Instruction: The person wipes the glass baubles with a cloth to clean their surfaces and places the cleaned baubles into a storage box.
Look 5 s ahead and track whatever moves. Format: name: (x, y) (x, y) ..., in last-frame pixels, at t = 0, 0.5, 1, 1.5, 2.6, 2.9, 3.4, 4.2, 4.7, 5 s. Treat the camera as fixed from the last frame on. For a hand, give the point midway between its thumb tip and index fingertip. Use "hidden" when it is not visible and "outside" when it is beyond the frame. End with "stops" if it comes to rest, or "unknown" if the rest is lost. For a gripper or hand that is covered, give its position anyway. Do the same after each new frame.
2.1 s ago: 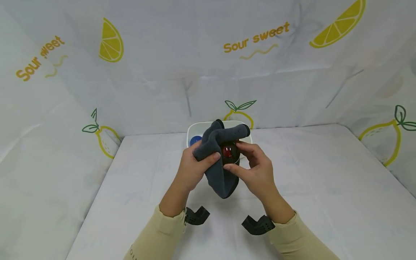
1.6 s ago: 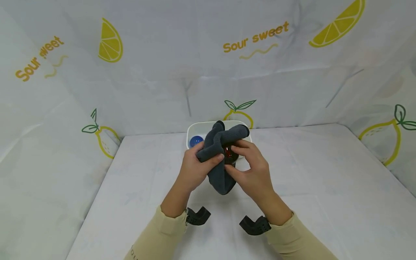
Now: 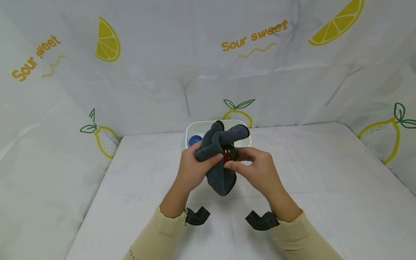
right hand: (233, 159) (232, 156) (235, 155) (239, 155) (238, 154) (236, 157) (234, 155) (235, 153) (236, 148) (240, 144)

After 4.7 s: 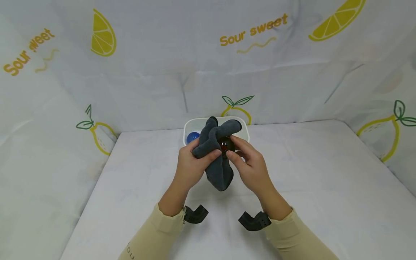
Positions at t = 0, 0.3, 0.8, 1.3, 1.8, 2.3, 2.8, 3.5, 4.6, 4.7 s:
right hand: (234, 145) (238, 141) (231, 148) (228, 154) (232, 149) (234, 149) (229, 156) (231, 151) (226, 156) (226, 156)

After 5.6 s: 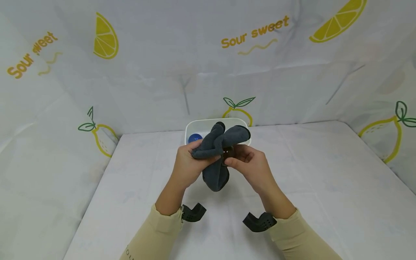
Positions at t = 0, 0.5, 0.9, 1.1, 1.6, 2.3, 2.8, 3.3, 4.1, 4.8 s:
dark gray cloth: (216, 149) (215, 151) (216, 153) (214, 150) (218, 151) (217, 153) (214, 150) (218, 150) (212, 151) (168, 144)
red glass bauble: (229, 154) (229, 156) (231, 159) (229, 156) (229, 155) (230, 159) (229, 151) (230, 154) (227, 150) (239, 133)
left hand: (222, 150) (220, 149) (221, 151) (220, 150) (226, 150) (224, 153) (221, 147) (225, 151) (218, 147) (172, 141)
right hand: (231, 153) (231, 156) (235, 152) (232, 153) (232, 154) (233, 157) (233, 152) (232, 155) (232, 148) (243, 129)

